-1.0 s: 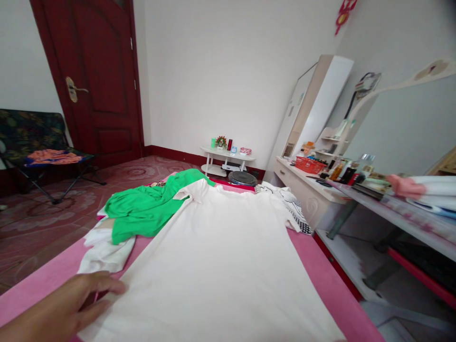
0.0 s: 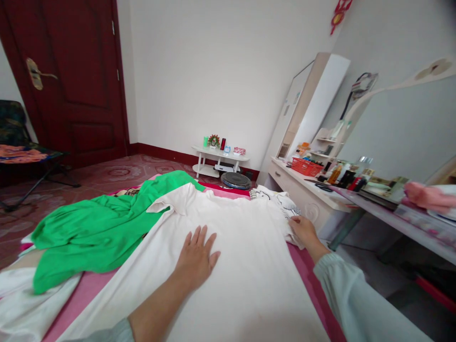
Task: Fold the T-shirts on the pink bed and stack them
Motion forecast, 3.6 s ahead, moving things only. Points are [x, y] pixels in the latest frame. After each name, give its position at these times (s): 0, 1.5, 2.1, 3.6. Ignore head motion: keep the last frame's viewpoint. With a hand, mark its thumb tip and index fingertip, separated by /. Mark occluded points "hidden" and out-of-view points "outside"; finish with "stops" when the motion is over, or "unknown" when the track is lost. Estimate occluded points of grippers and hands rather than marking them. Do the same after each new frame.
white T-shirt with yellow lettering: [222, 261] [219, 260] [217, 262] [216, 254]

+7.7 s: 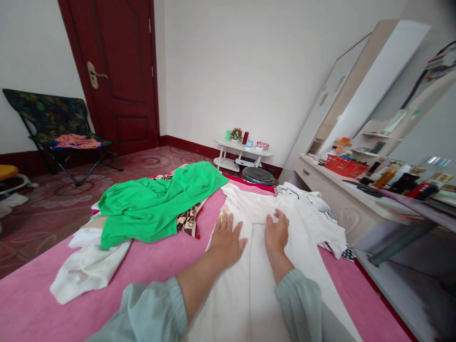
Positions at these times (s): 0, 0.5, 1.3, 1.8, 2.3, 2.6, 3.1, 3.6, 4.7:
white T-shirt with yellow lettering: [262, 255] [259, 245] [256, 243] [252, 244] [256, 246] [251, 246] [259, 246] stops

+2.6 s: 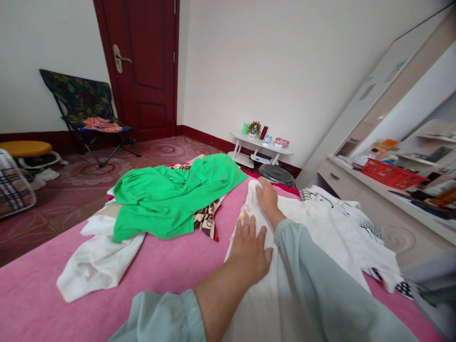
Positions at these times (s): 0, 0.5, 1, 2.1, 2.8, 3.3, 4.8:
white T-shirt with yellow lettering: [276, 258] [284, 259] [284, 259] [286, 260] [284, 258] [283, 261] [297, 278]
right hand: [256, 190]/[256, 182] [291, 203]/[294, 199] [301, 211]/[303, 211] [301, 213]/[303, 215] [303, 221]/[307, 211] [291, 235]/[277, 213] [252, 229]/[255, 214]

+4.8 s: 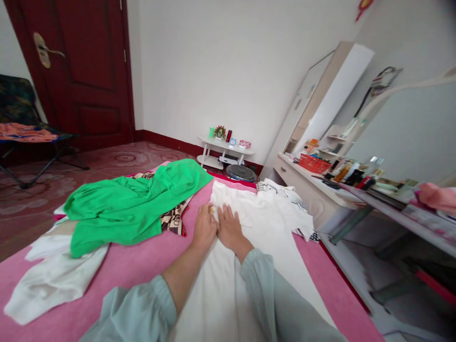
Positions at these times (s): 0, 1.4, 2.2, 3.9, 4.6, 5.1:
white T-shirt with yellow lettering: [249, 247] [245, 291] [241, 252] [250, 253] [246, 276] [247, 287]
left hand: [210, 213]/[214, 205] outside/[216, 306] [200, 327]/[213, 299] [240, 250]/[235, 230] [226, 231]/[222, 210] [226, 233]/[230, 229]
right hand: [216, 219]/[219, 207] [239, 246]/[236, 247] [245, 209]/[247, 211] [312, 220]/[313, 224] [289, 277]/[284, 253] outside

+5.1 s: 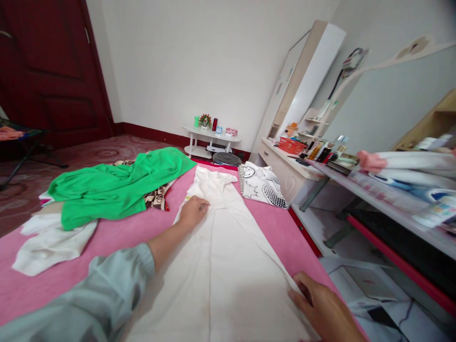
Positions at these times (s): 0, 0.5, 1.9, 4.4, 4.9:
white T-shirt with yellow lettering: [221, 242] [211, 240] [205, 215] [211, 209] [210, 208]
left hand: [205, 207]/[208, 204] [220, 150]/[222, 150] [222, 252]/[227, 264] [197, 174]/[199, 176] [205, 182]/[208, 180]
right hand: [291, 290]/[297, 296] [237, 281]/[245, 283] [209, 197]/[215, 188] unknown

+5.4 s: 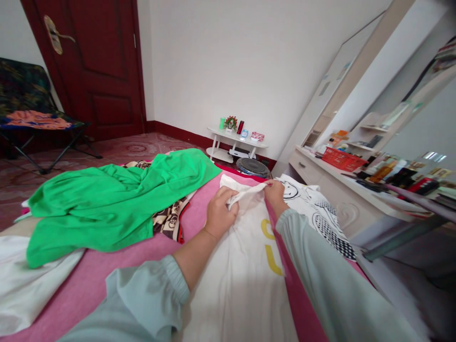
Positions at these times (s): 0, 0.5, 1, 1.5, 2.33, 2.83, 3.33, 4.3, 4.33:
white T-shirt with yellow lettering: [242, 249] [242, 249] [243, 249] [236, 255] [237, 255] [238, 255] [239, 256] [236, 318] [237, 323]
left hand: [235, 206]/[242, 200] [233, 208]/[240, 203] [248, 220]/[254, 213] [237, 209]/[236, 205] [234, 211]/[233, 210] [224, 225]/[221, 224] [252, 232]/[251, 213] outside outside
right hand: [266, 190]/[260, 187] [266, 193]/[265, 188] [258, 193]/[254, 194] [265, 212]/[264, 206] [259, 223]/[263, 225] [268, 229]/[277, 226] [258, 212]/[257, 202] outside outside

